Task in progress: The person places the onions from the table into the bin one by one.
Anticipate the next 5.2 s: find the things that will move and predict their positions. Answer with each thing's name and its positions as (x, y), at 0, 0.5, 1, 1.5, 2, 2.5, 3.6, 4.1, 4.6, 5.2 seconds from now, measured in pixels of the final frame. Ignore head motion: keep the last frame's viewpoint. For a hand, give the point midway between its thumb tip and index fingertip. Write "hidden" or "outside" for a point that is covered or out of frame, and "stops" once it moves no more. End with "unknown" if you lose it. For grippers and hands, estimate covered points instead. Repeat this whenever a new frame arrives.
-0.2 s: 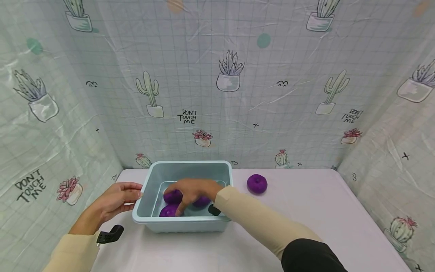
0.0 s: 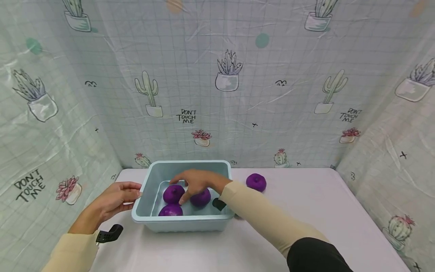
purple onion: (256, 182) (256, 182) (256, 182) (258, 182) (257, 182) (259, 180) (247, 179) (231, 183) (204, 189) (195, 190)
right hand: (173, 195) (208, 165) (248, 166) (257, 180) (255, 183) (257, 180) (245, 178) (228, 183) (202, 190) (192, 191)

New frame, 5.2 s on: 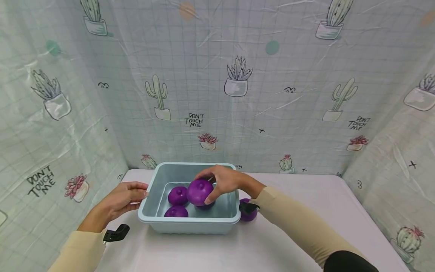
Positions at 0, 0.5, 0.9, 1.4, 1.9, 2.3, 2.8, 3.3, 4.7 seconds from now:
purple onion: (200, 193) (196, 197) (199, 202) (199, 207) (195, 213) (199, 214) stops
right hand: (197, 194) (195, 198) (198, 203) (198, 208) (196, 209) (204, 190) (237, 176) (253, 204) (252, 215)

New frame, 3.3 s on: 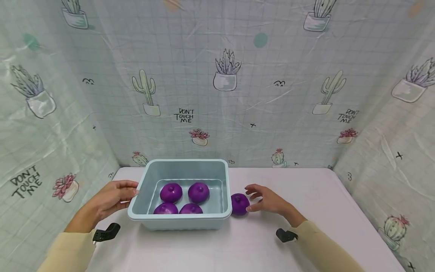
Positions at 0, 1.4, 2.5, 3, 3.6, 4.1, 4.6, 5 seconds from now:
purple onion: (239, 204) (245, 207) (236, 205) (219, 196) (209, 188) (210, 188) (212, 193) (210, 198)
right hand: (245, 199) (244, 210) (236, 207) (218, 198) (207, 190) (207, 190) (210, 195) (208, 200)

